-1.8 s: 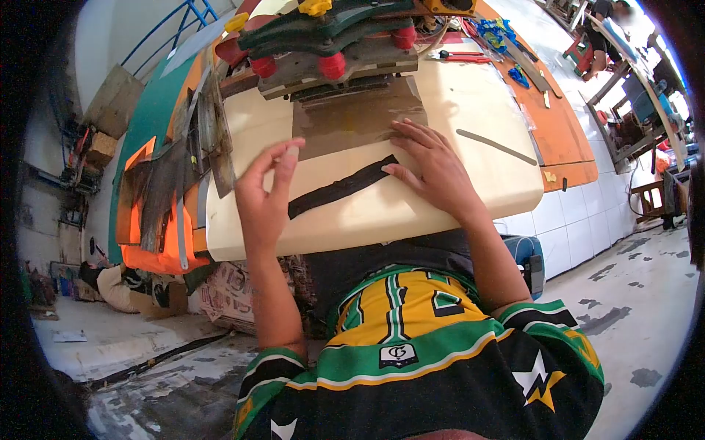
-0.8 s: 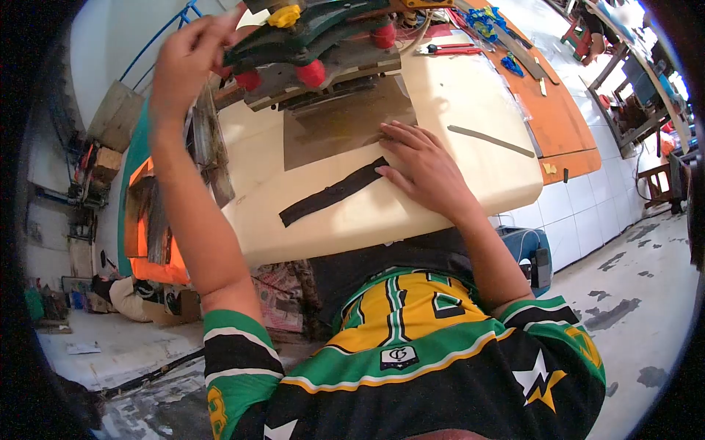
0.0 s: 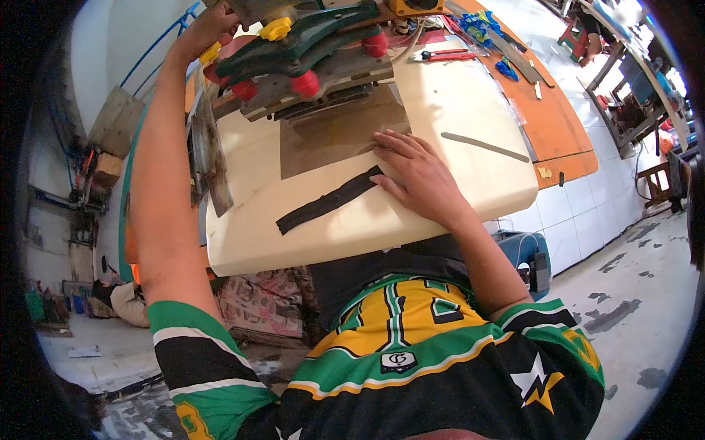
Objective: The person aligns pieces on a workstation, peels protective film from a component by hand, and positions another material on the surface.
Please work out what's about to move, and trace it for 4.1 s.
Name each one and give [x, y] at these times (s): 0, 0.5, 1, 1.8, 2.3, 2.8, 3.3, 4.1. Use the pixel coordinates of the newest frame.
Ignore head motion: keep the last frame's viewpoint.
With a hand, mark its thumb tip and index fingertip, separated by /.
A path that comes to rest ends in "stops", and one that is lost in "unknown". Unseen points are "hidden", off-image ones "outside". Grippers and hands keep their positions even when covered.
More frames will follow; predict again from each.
left hand: [227, 27]/[228, 21] [228, 19]/[233, 10] [228, 21]/[234, 12] [217, 15]/[219, 5] [189, 34]/[192, 42] [299, 25]/[257, 48] [294, 21]/[260, 44] [285, 30]/[262, 36]

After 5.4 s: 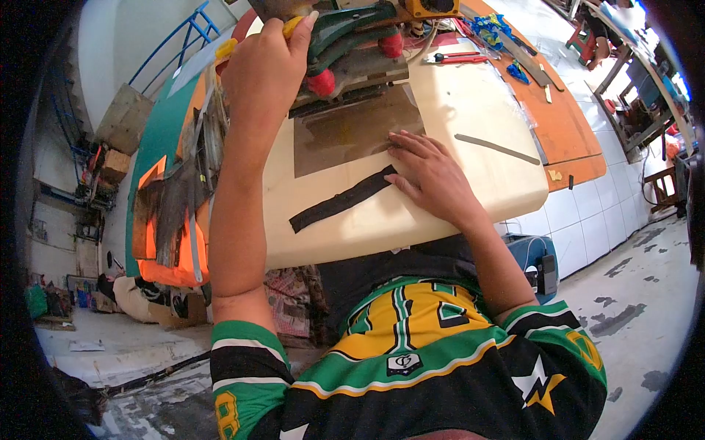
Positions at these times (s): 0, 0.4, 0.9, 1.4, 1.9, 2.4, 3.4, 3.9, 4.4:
translucent brown plastic sheet: [357, 132] [357, 132] [358, 129] [360, 125] [359, 123] [356, 127] [343, 125] stops
left hand: [312, 23]/[280, 40] [336, 138]/[324, 132] [327, 164]/[337, 140] [325, 159]/[335, 137] [313, 149]/[322, 133] [320, 155]/[327, 142] [295, 152]/[297, 136] stops
right hand: [390, 178]/[395, 149] [389, 176]/[394, 145] [389, 173]/[395, 139] [390, 173]/[397, 153] [391, 174]/[393, 148] [391, 172]/[400, 133] [393, 175]/[392, 135] [390, 179]/[388, 141] [390, 181]/[385, 154]

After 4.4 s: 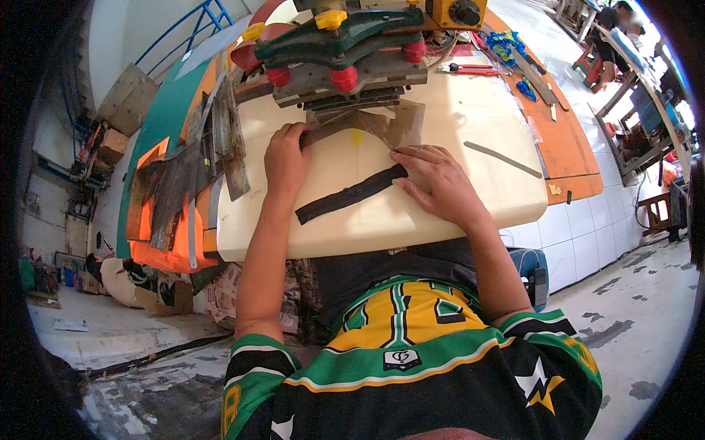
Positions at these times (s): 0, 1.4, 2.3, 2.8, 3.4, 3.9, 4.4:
left hand: [305, 144]/[305, 128] [304, 140]/[303, 134] [303, 138]/[301, 129] [310, 143]/[314, 127] [310, 138]/[300, 129] [339, 157]/[344, 131] [340, 151]/[345, 126]
right hand: [401, 180]/[398, 154] [411, 175]/[400, 169] [414, 165]/[413, 144] [418, 157]/[422, 138] [420, 159]/[416, 154] [409, 168]/[411, 166] [402, 181]/[401, 174]

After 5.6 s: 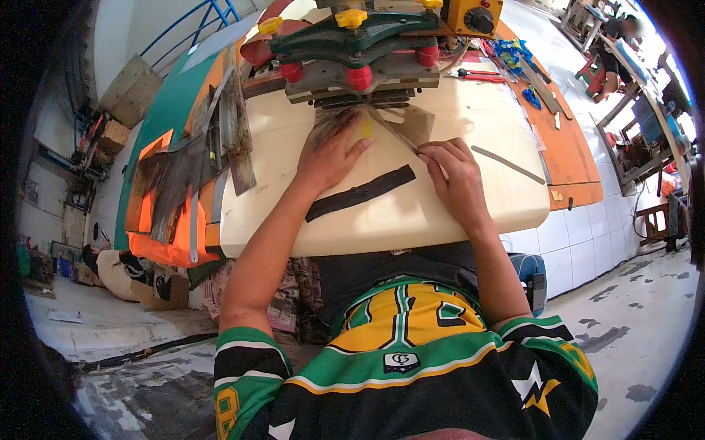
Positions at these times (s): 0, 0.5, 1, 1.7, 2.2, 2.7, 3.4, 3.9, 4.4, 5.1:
translucent brown plastic sheet: [379, 119] [378, 119] [377, 119] [376, 119] [377, 120] [388, 132] [389, 171] [372, 197] [378, 205] [380, 210]
left hand: [368, 142]/[355, 114] [364, 142]/[350, 118] [368, 139]/[357, 111] [373, 142]/[357, 115] [391, 142]/[372, 112] [386, 140]/[383, 115] [375, 143]/[375, 116] [305, 160]/[339, 154] [331, 181]/[328, 143] [329, 190]/[342, 175]
right hand: [427, 160]/[425, 152] [427, 160]/[424, 153] [428, 162]/[424, 155] [423, 168]/[417, 159] [426, 164]/[423, 157] [456, 171]/[456, 166] [454, 206]/[455, 203] [433, 209]/[441, 212] [410, 193]/[409, 184] [408, 190]/[396, 170]

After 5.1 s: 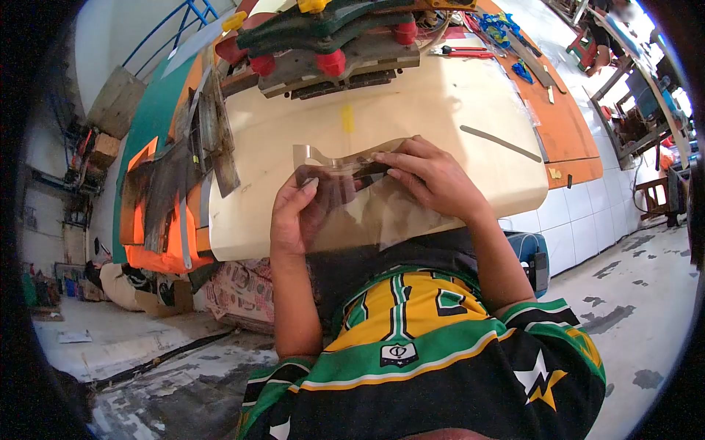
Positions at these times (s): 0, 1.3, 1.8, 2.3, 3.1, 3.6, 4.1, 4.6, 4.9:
translucent brown plastic sheet: [366, 200] [376, 198] [380, 199] [374, 201] stops
narrow translucent plastic strip: hidden [361, 165] [381, 172] [360, 175] [281, 191] [227, 192] stops
left hand: [309, 184]/[323, 167] [323, 170]/[295, 152] [371, 178]/[368, 166] [347, 183]/[341, 180] [246, 189]/[245, 192] [208, 203]/[209, 201] [213, 207]/[189, 198] [318, 188]/[298, 156] [308, 183]/[284, 150]
right hand: [394, 177]/[380, 157] [408, 173]/[406, 165] [400, 176]/[395, 153] [393, 180]/[396, 168] [394, 179]/[400, 174] [395, 177]/[401, 173] [426, 136]/[424, 124] [403, 163]/[409, 148] [409, 161]/[417, 145]

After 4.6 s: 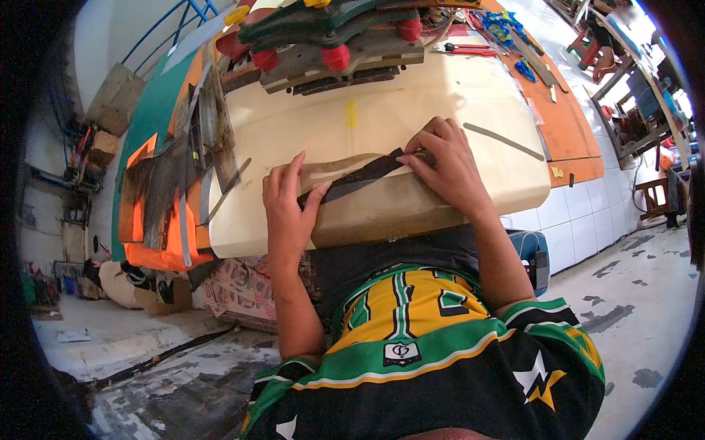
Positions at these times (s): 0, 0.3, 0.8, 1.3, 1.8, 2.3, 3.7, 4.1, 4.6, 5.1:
translucent brown plastic sheet: [377, 198] [375, 200] [371, 166] [366, 145] [362, 123] [364, 111] [360, 108] stops
black fabric strip: [351, 183] [351, 183] [351, 183] [359, 156] [353, 136] [353, 136] [347, 133] stops
left hand: [320, 185]/[301, 152] [311, 179]/[287, 146] [300, 137]/[275, 114] [326, 172]/[319, 142] [327, 169]/[314, 144] [318, 152]/[307, 130] [327, 155]/[309, 129] unknown
right hand: [407, 160]/[413, 145] [414, 158]/[422, 142] [441, 88]/[454, 70] [414, 163]/[416, 135] [414, 147]/[420, 129] [409, 147]/[423, 111] unknown

